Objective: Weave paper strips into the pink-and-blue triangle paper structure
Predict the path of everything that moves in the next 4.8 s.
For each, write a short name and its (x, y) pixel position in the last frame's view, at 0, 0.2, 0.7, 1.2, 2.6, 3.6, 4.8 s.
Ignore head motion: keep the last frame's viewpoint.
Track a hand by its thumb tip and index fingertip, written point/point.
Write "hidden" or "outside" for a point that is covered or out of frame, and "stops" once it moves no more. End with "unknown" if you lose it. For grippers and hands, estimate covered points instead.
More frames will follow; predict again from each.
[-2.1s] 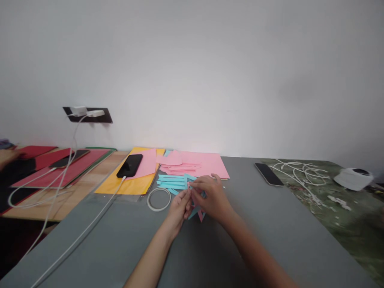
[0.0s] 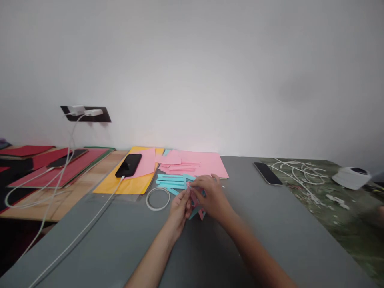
left hand: (190, 189)/(191, 198) (190, 189)/(191, 199) (190, 190)/(192, 197) (191, 194)/(192, 192) (192, 193)/(191, 186) stops

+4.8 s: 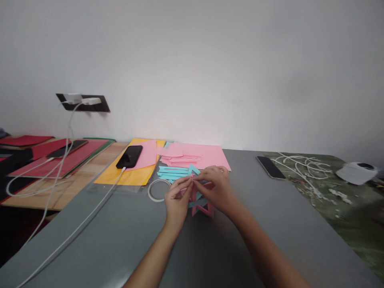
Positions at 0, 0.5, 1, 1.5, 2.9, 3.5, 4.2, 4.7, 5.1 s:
pink-and-blue triangle paper structure: (199, 196) (199, 196) (199, 195) (196, 196) (194, 194) (196, 193) (198, 182) stops
left hand: (194, 186)/(193, 180) (194, 186)/(194, 179) (194, 186)/(193, 179) (191, 186)/(191, 180) (190, 187)/(193, 182) (189, 186)/(190, 180) (188, 182)/(183, 173) (185, 179)/(182, 173) (182, 177)/(179, 172)
right hand: (195, 181)/(193, 182) (195, 181)/(191, 182) (198, 179)/(196, 181) (194, 180)/(192, 181) (196, 181)/(193, 184) (199, 178)/(197, 181) (215, 166)/(214, 160) (213, 173)/(210, 171) (216, 174)/(215, 171)

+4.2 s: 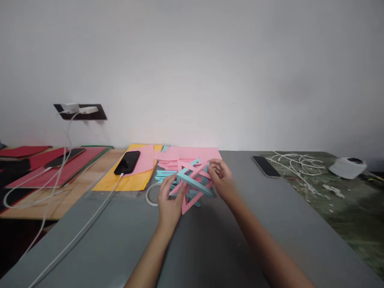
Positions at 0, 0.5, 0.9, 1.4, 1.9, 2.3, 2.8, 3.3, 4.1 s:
pink-and-blue triangle paper structure: (194, 184) (192, 186) (193, 187) (194, 187) (198, 185) (194, 196) (195, 200) (198, 200) (199, 199)
left hand: (184, 185)/(179, 176) (181, 182)/(178, 176) (178, 180)/(175, 176) (178, 181)/(176, 176) (188, 188)/(184, 180) (190, 189)/(192, 184) stops
right hand: (209, 168)/(209, 162) (207, 175)/(204, 173) (209, 176)/(208, 173) (209, 174)/(209, 170) (206, 175)/(203, 175) (194, 183)/(193, 185) (195, 186)/(192, 189) (194, 185)/(194, 186) (195, 184)/(196, 188)

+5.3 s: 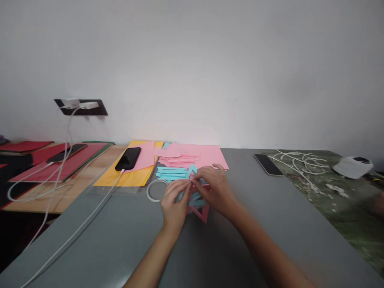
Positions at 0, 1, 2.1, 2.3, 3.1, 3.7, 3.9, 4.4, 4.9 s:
pink-and-blue triangle paper structure: (197, 195) (196, 191) (198, 191) (199, 181) (201, 183) (205, 189) (202, 187) (205, 186) (212, 185)
left hand: (190, 187)/(192, 185) (191, 188)/(191, 180) (191, 185)/(191, 179) (179, 178)/(178, 170) (194, 187)/(185, 171) (196, 191)/(191, 187) (194, 187)/(190, 189) (198, 189)/(193, 186) (203, 195)/(197, 186)
right hand: (194, 181)/(195, 184) (201, 173)/(201, 177) (201, 179)/(199, 180) (209, 167)/(207, 168) (210, 167)/(203, 168) (217, 166)/(216, 164) (220, 165)/(218, 164) (224, 177)/(220, 174) (228, 175)/(225, 171)

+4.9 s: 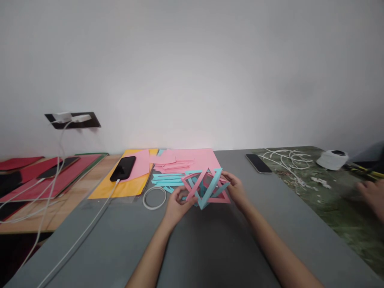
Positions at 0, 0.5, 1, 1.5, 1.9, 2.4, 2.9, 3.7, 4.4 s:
pink-and-blue triangle paper structure: (206, 188) (208, 187) (215, 181) (209, 184) (211, 185) (210, 187) (209, 185) (203, 181) (213, 173)
folded blue paper strip: hidden hidden hidden hidden (169, 168) (198, 174) (208, 176) (207, 175) (233, 163)
left hand: (198, 199)/(192, 191) (191, 196)/(190, 188) (167, 188)/(169, 183) (170, 180)/(171, 183) (165, 173)/(165, 172) (195, 177)/(193, 172) (205, 178)/(205, 174) (186, 184)/(182, 181) (203, 181)/(198, 177)
right hand: (220, 177)/(218, 174) (222, 177)/(219, 173) (228, 175)/(226, 171) (223, 176)/(221, 172) (223, 176)/(221, 172) (223, 176)/(221, 172) (224, 180)/(220, 173) (220, 177)/(218, 176) (239, 173)/(239, 175)

